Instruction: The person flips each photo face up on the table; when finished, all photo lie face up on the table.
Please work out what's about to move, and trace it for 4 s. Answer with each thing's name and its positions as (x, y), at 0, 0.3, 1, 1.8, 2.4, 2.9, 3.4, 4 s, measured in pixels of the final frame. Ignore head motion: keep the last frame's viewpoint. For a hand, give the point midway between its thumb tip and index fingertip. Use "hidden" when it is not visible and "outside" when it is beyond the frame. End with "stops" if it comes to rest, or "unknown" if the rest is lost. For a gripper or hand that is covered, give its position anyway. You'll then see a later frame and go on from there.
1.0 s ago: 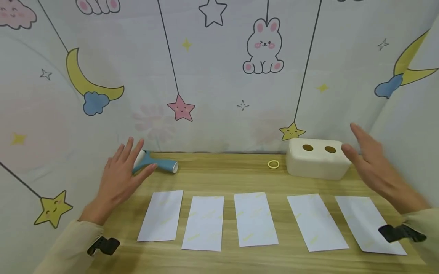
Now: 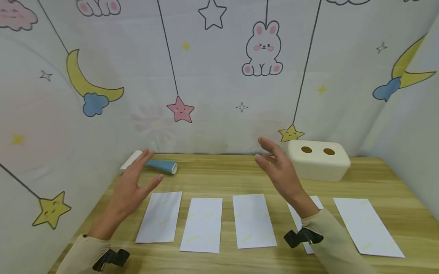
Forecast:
left hand: (155, 164) (155, 170) (153, 186) (157, 213) (158, 222) stops
right hand: (255, 148) (231, 155) (201, 166) (182, 191) (180, 203) (181, 207) (176, 209) (175, 209)

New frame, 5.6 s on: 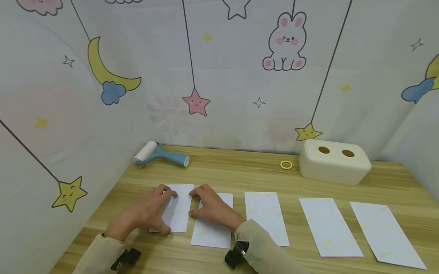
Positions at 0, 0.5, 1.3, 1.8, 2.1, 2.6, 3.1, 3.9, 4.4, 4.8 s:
photo of silhouettes against a pink sky: (171, 209) (174, 203) (173, 204) (172, 205) (171, 205) (168, 206) (167, 207) (167, 207) (170, 196) (173, 190)
left hand: (172, 213) (170, 208) (171, 209) (169, 207) (165, 209) (168, 207) (171, 192) (171, 192) (166, 181) (162, 179)
right hand: (186, 202) (188, 202) (187, 197) (183, 196) (181, 195) (178, 195) (176, 198) (176, 199) (178, 192) (181, 186)

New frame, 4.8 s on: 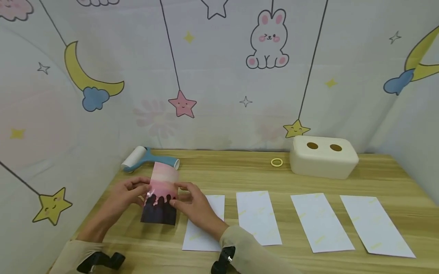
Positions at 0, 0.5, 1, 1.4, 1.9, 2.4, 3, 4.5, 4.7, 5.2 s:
photo of silhouettes against a pink sky: (161, 195) (160, 193) (163, 200) (162, 202) (161, 205) (159, 205) (158, 205) stops
left hand: (150, 184) (144, 181) (147, 191) (147, 193) (147, 199) (146, 200) (145, 199) (158, 193) (169, 193) (193, 209)
right hand: (170, 190) (175, 188) (175, 195) (174, 198) (172, 200) (170, 199) (169, 200) (179, 199) (189, 197) (212, 194)

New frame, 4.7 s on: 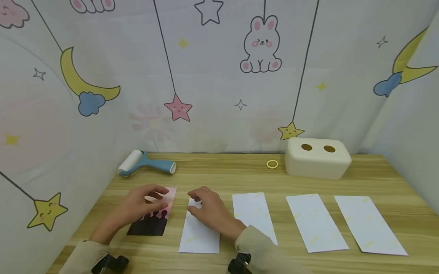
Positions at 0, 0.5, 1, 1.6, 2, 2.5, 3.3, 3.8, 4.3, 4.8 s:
left hand: (166, 196) (190, 211) (198, 224) (199, 232) (199, 230) (198, 229) (198, 230) (195, 234) (199, 223) (202, 211)
right hand: (186, 200) (208, 196) (222, 198) (220, 208) (219, 211) (216, 215) (215, 212) (216, 219) (212, 215) (208, 214)

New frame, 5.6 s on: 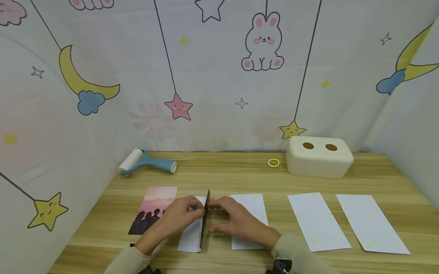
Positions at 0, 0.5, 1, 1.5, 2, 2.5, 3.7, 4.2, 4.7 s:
photo of a red autumn forest stream: (196, 224) (195, 215) (192, 202) (197, 195) (200, 197) (201, 202) (201, 208) stops
left hand: (201, 210) (194, 203) (183, 189) (179, 182) (181, 187) (183, 193) (186, 202) stops
right hand: (205, 216) (204, 216) (203, 203) (209, 192) (212, 192) (211, 195) (208, 202) stops

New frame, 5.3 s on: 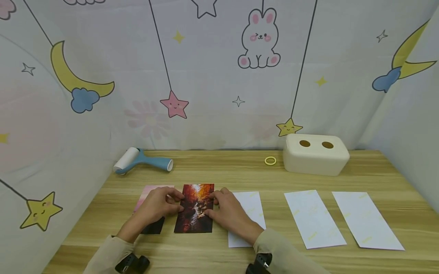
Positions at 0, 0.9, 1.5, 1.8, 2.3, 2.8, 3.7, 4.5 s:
left hand: (181, 203) (204, 190) (234, 202) (240, 213) (241, 223) (242, 228) (241, 226) (241, 232)
right hand: (204, 203) (232, 187) (254, 189) (256, 193) (257, 198) (257, 199) (257, 211) (257, 206)

